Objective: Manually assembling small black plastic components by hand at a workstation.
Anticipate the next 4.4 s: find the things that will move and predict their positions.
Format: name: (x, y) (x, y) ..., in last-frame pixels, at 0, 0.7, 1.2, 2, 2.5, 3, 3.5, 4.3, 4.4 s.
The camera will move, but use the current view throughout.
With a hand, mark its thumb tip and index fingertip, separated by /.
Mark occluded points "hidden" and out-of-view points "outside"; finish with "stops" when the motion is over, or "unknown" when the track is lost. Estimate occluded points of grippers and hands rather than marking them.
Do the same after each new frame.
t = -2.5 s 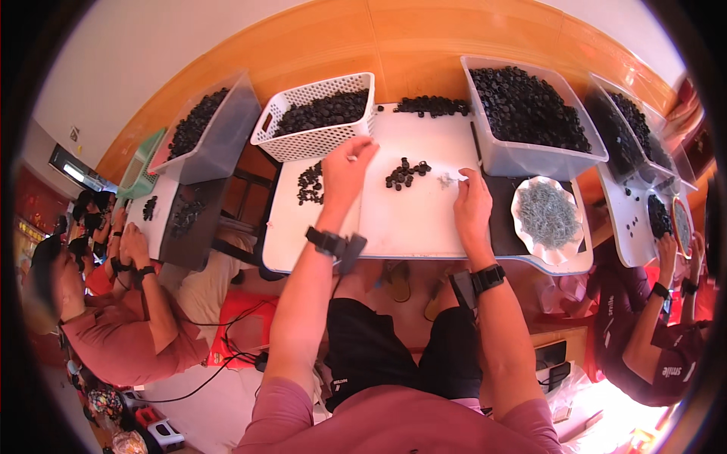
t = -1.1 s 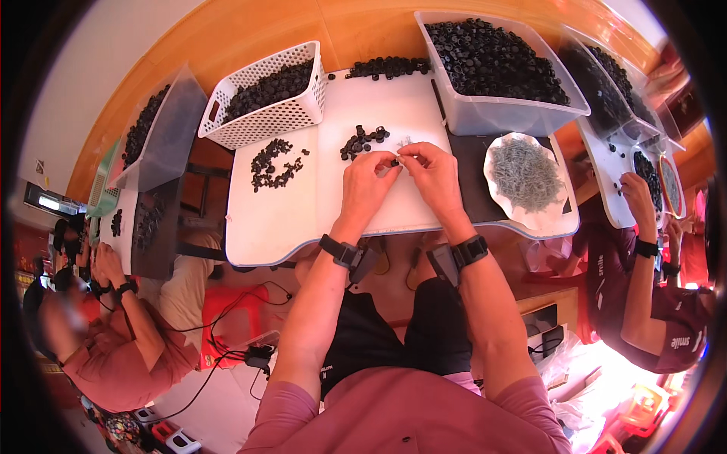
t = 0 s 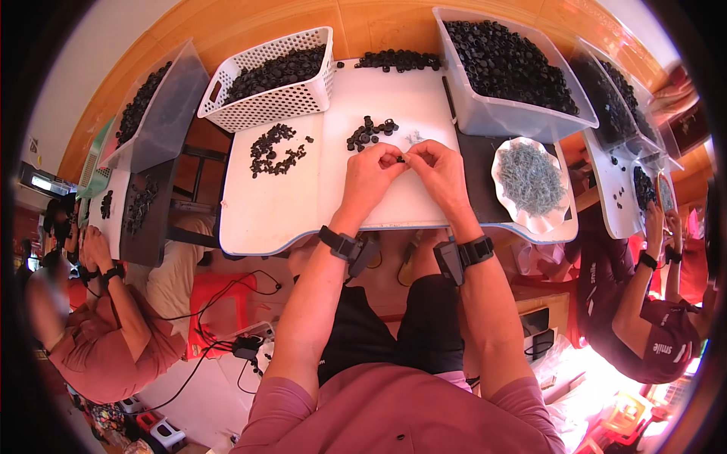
small black plastic insert: (400, 159) (403, 155) (420, 143) (417, 141) (408, 148) (406, 151) hidden hidden hidden
round black plastic cap: hidden hidden hidden (394, 137) (395, 150) (398, 153) stops
left hand: (406, 164)/(398, 156) (404, 163)/(400, 151) (379, 129)/(378, 118) (396, 141)/(391, 131) (398, 157)/(395, 143) (402, 159)/(399, 143) stops
right hand: (407, 157)/(410, 156) (408, 156)/(406, 150) (421, 148)/(419, 140) (417, 147)/(419, 139) (411, 155)/(411, 145) (408, 157)/(410, 148) (410, 154)/(410, 147) stops

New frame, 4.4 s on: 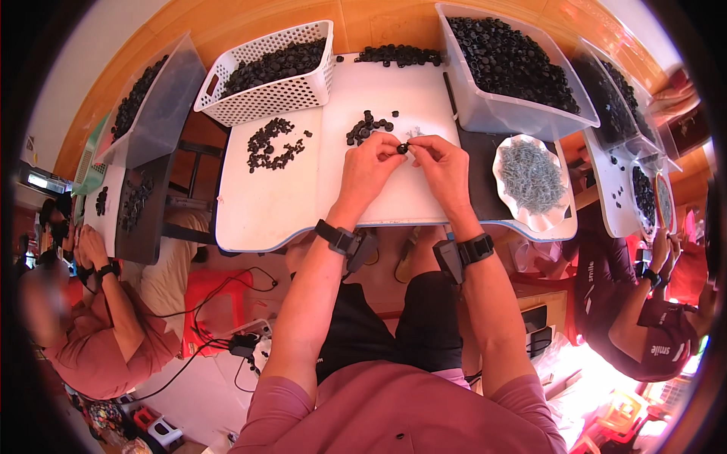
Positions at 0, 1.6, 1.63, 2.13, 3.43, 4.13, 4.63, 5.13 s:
left hand: (403, 157)/(397, 142) (397, 156)/(395, 144) (396, 156)/(395, 144) (399, 151)/(398, 144) (375, 124)/(380, 108) (388, 146)/(385, 133) (394, 153)/(389, 149) (388, 154)/(385, 147)
right hand: (413, 148)/(412, 143) (411, 154)/(406, 147) (410, 155)/(405, 148) (413, 150)/(414, 138) (428, 142)/(427, 139) (419, 146)/(418, 140) (402, 158)/(400, 144) (414, 150)/(413, 135)

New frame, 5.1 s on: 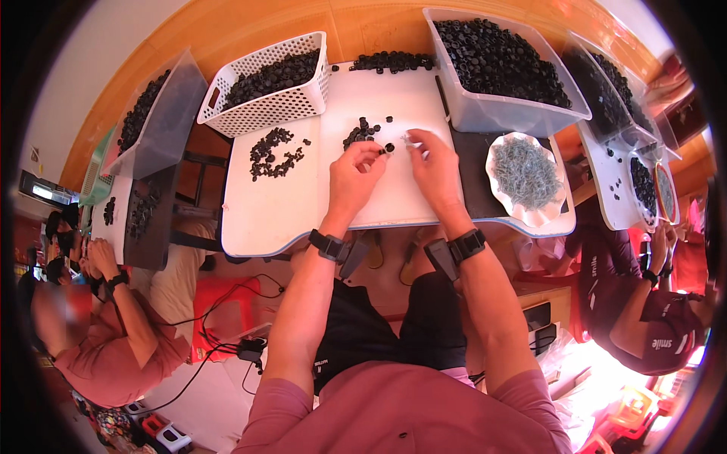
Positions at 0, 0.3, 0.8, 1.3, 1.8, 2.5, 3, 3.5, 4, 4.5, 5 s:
small black plastic insert: (382, 152) (388, 158) (386, 159) (387, 161) (388, 160) (393, 168) stops
thin metal spring pin: hidden hidden hidden hidden (416, 145) (403, 146) (397, 159) stops
left hand: (384, 159)/(380, 152) (390, 166)/(387, 155) (390, 166)/(388, 155) (392, 166)/(389, 154) (392, 166)/(389, 154) (395, 169)/(393, 156) (391, 164)/(388, 158) stops
right hand: (408, 153)/(407, 139) (424, 148)/(425, 141) (423, 144)/(424, 139) (419, 146)/(423, 137) (421, 147)/(422, 144) (412, 150)/(409, 144) (401, 160)/(400, 152) stops

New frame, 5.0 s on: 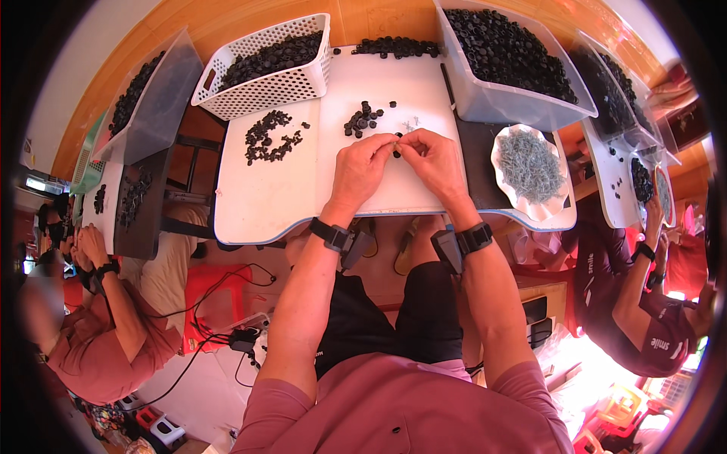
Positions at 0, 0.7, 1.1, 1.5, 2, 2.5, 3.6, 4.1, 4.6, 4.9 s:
small black plastic insert: (396, 154) (396, 154) (396, 154) (396, 154) (396, 154) (392, 148) (394, 149) (395, 142) (402, 139) (418, 128)
thin metal spring pin: (396, 143) (394, 145) (397, 144) (405, 141) (405, 142) (407, 131) hidden hidden hidden hidden
right hand: (401, 147)/(402, 144) (399, 148)/(400, 145) (402, 146)/(403, 143) (410, 143)/(412, 141) (409, 146)/(412, 141) (413, 137)/(413, 132) (400, 149)/(404, 143) (406, 143)/(404, 138) (408, 144)/(405, 136) (417, 132)/(416, 125)

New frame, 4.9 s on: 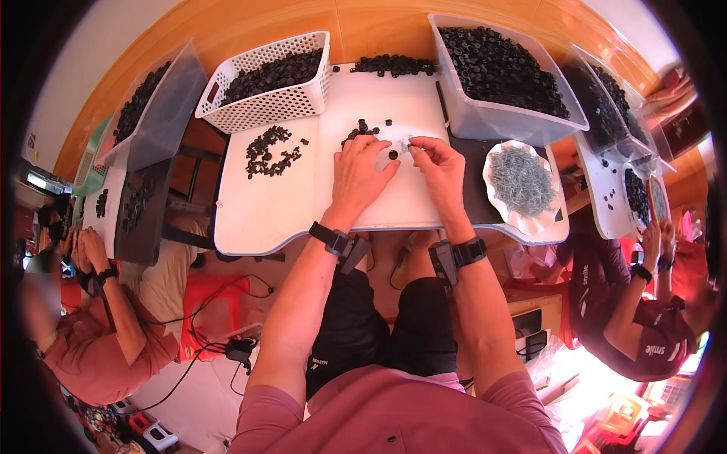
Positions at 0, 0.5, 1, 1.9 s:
small black plastic insert: (411, 145) (399, 152) (395, 156) (394, 156)
right hand: (410, 150)/(409, 142) (401, 158)/(401, 149) stops

